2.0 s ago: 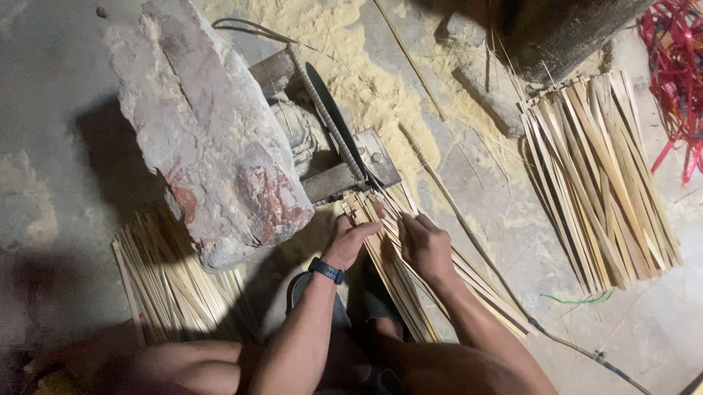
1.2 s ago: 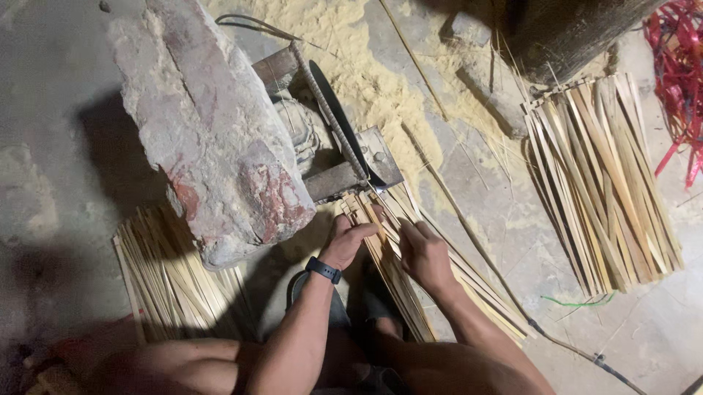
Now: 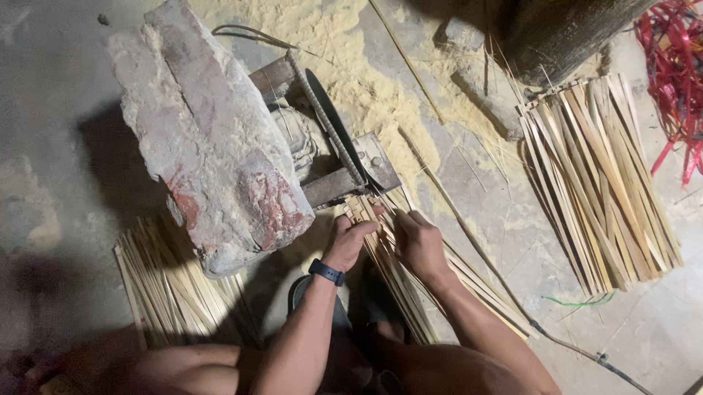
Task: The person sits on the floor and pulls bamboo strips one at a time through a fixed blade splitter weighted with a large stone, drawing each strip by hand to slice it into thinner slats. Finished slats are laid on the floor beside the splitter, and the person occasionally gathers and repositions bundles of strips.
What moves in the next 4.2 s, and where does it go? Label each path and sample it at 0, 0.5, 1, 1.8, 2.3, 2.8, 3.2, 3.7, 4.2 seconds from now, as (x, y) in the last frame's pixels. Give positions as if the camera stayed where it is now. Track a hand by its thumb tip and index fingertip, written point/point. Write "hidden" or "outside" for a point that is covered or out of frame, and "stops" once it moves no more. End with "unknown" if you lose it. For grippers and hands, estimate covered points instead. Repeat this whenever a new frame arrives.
left hand: (376, 222)/(379, 208) (383, 225)/(380, 218) (376, 219)/(376, 215) (379, 226)/(375, 217) (378, 225)/(373, 215) (380, 227)/(382, 219) (372, 230)/(371, 213) (385, 231)/(374, 232) (373, 223)/(371, 227)
right hand: (403, 228)/(394, 221) (403, 256)/(401, 236) (398, 228)/(393, 213) (406, 251)/(408, 233) (391, 214)/(386, 199) (399, 250)/(396, 242) (385, 210)/(384, 216) (401, 256)/(397, 251) (386, 216)/(385, 200)

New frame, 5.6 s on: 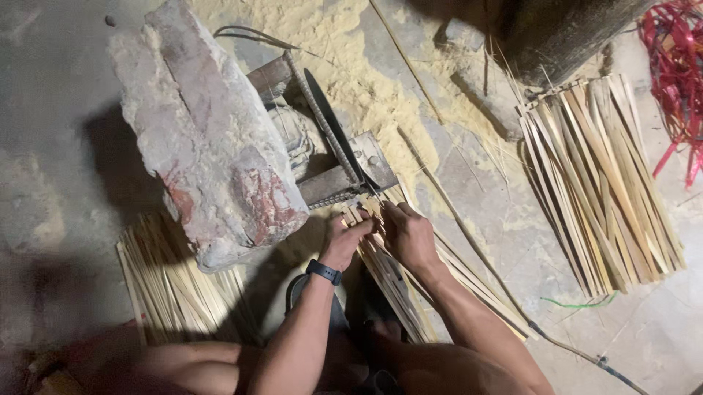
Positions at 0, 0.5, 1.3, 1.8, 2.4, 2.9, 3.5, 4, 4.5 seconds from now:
bundle of bamboo strips: (390, 278) (391, 274) (391, 271) (394, 273) (393, 274) (390, 271) (394, 267) (390, 269) (443, 275)
left hand: (374, 224)/(368, 217) (375, 228)/(378, 216) (372, 227)/(372, 215) (378, 224)/(379, 215) (383, 226)/(383, 219) (374, 221)/(375, 215) (374, 221)/(379, 214) (378, 229)/(383, 218) (380, 217)/(386, 213)
right hand: (391, 221)/(385, 204) (396, 223)/(391, 213) (384, 223)/(384, 205) (405, 243)/(397, 235) (403, 250)/(402, 235) (402, 230)/(396, 220) (388, 220)/(385, 212) (398, 230)/(395, 221) (405, 252)/(407, 243)

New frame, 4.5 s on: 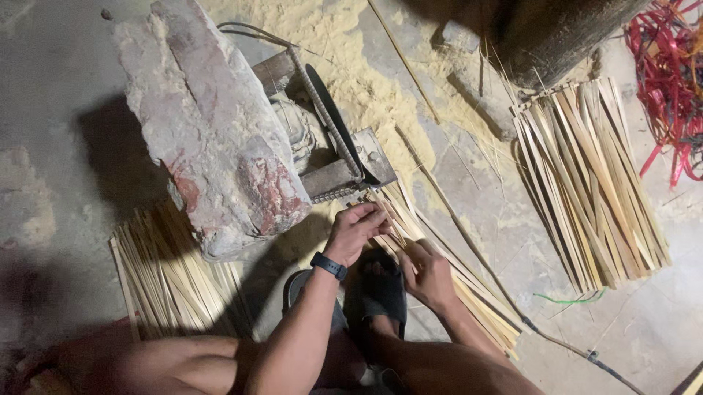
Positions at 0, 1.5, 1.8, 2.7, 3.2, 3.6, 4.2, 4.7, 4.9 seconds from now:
bundle of bamboo strips: (442, 269) (434, 285) (459, 285) (536, 261) (412, 284) (404, 277) (392, 261) (393, 275) (395, 275)
thin bamboo strip: hidden hidden hidden hidden hidden hidden (414, 241) (442, 261) (450, 259)
left hand: (379, 214)/(384, 210) (438, 302)/(443, 294) (452, 290)/(465, 282) (506, 269)/(506, 217) (402, 237)/(408, 223) (379, 230)/(380, 215) (373, 217)/(371, 206) (367, 229)/(367, 215) (373, 226)/(370, 214)
right hand: (405, 247)/(406, 238) (470, 318)/(460, 328) (487, 312)/(480, 306) (470, 249)/(500, 227) (394, 282)/(411, 250) (409, 253)/(409, 252) (388, 220)/(388, 204) (429, 239)/(429, 244) (437, 241)/(437, 245)

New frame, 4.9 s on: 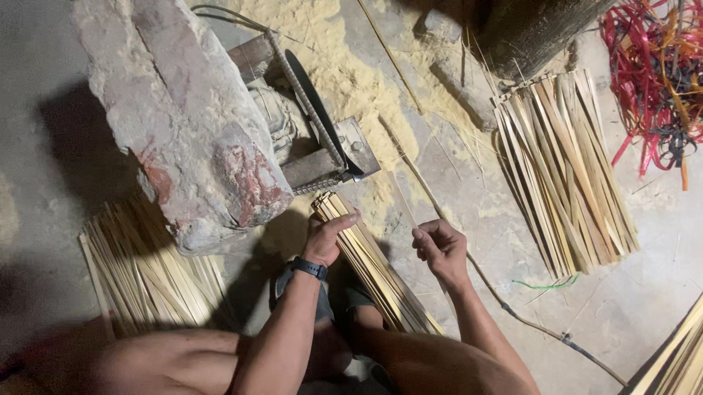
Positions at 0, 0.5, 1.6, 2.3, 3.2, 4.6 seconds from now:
thin bamboo strip: (428, 250) (400, 243) hidden hidden hidden hidden
right hand: (416, 233)/(417, 236) (387, 226)/(383, 220) (375, 209)/(373, 193) (396, 235)/(392, 229) (386, 233)/(383, 224) (387, 219)/(386, 206)

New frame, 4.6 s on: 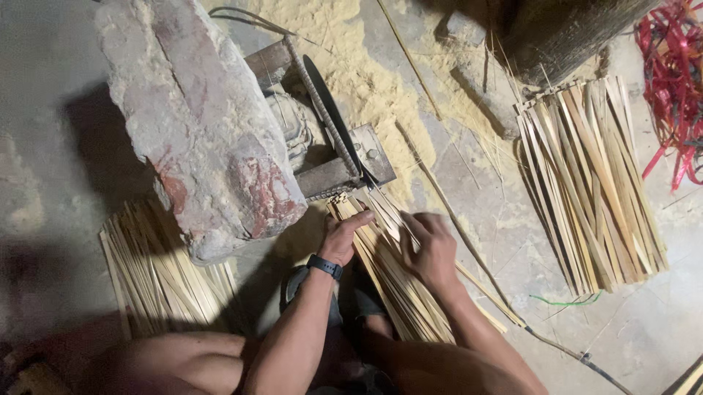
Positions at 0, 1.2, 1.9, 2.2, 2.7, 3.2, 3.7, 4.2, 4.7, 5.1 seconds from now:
thin bamboo strip: hidden hidden hidden hidden hidden hidden (530, 275) (468, 257) stops
right hand: (401, 231)/(400, 217) (400, 219)/(394, 214) (395, 223)/(394, 213) (397, 224)/(392, 210) (408, 234)/(403, 229) (402, 230)/(397, 222) (611, 296)/(598, 297) (409, 237)/(403, 226) (398, 240)/(401, 236) (403, 229)/(401, 223)

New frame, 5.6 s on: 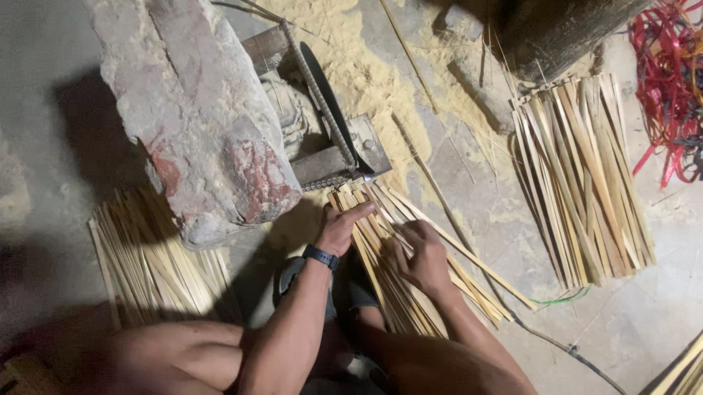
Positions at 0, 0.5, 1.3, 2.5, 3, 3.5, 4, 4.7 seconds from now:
left hand: (370, 208)/(372, 202) (366, 210)/(367, 207) (370, 208)/(368, 199) (362, 206)/(364, 203) (368, 206)/(365, 203) (367, 206)/(368, 201) (372, 208)/(375, 200) (352, 206)/(353, 195)
right hand: (397, 239)/(396, 224) (396, 225)/(389, 204) (403, 239)/(406, 220) (381, 203)/(378, 192) (389, 210)/(386, 197) (389, 210)/(385, 200) (398, 233)/(396, 218) (373, 201)/(376, 195)

